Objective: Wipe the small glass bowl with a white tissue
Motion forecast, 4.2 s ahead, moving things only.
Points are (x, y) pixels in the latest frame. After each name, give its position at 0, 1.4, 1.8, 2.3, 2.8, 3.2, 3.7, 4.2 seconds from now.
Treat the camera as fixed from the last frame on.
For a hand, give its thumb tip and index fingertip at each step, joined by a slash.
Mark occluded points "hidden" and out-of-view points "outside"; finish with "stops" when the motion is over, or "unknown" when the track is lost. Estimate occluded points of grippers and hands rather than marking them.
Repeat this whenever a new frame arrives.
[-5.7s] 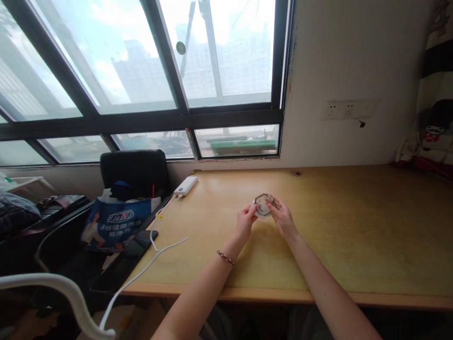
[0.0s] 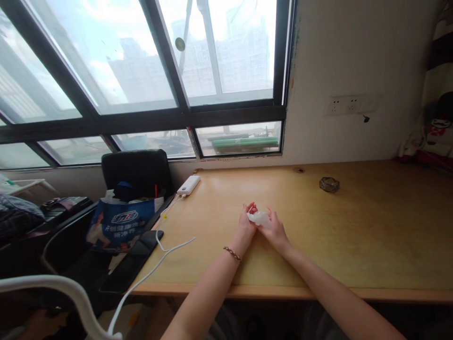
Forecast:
white tissue: (258, 218) (273, 213) (272, 212) (274, 208) (272, 205) (277, 209) stops
left hand: (245, 203)/(252, 204) (267, 208)/(270, 208) (262, 205)/(267, 209) (267, 209)/(269, 207) (270, 212)/(270, 207) (274, 217)/(275, 212) (271, 214)/(272, 211) (267, 207)/(269, 214)
right hand: (258, 224)/(266, 206) (288, 204)/(284, 203) (277, 210)/(285, 200) (292, 204)/(294, 200) (279, 208)/(275, 208) (285, 205)/(282, 205) stops

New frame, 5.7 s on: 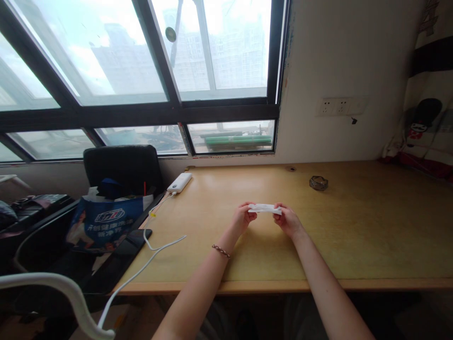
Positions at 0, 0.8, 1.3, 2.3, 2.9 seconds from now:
white tissue: (265, 209) (275, 207) (273, 210) (265, 209) (270, 213)
left hand: (254, 208)/(254, 206) (265, 218)/(272, 215) (265, 211)/(269, 212) (270, 219)/(273, 218) (273, 226)/(275, 227)
right hand: (276, 211)/(277, 209) (281, 203)/(287, 197) (279, 203)/(279, 202) (275, 202)/(260, 211) (278, 201)/(271, 199)

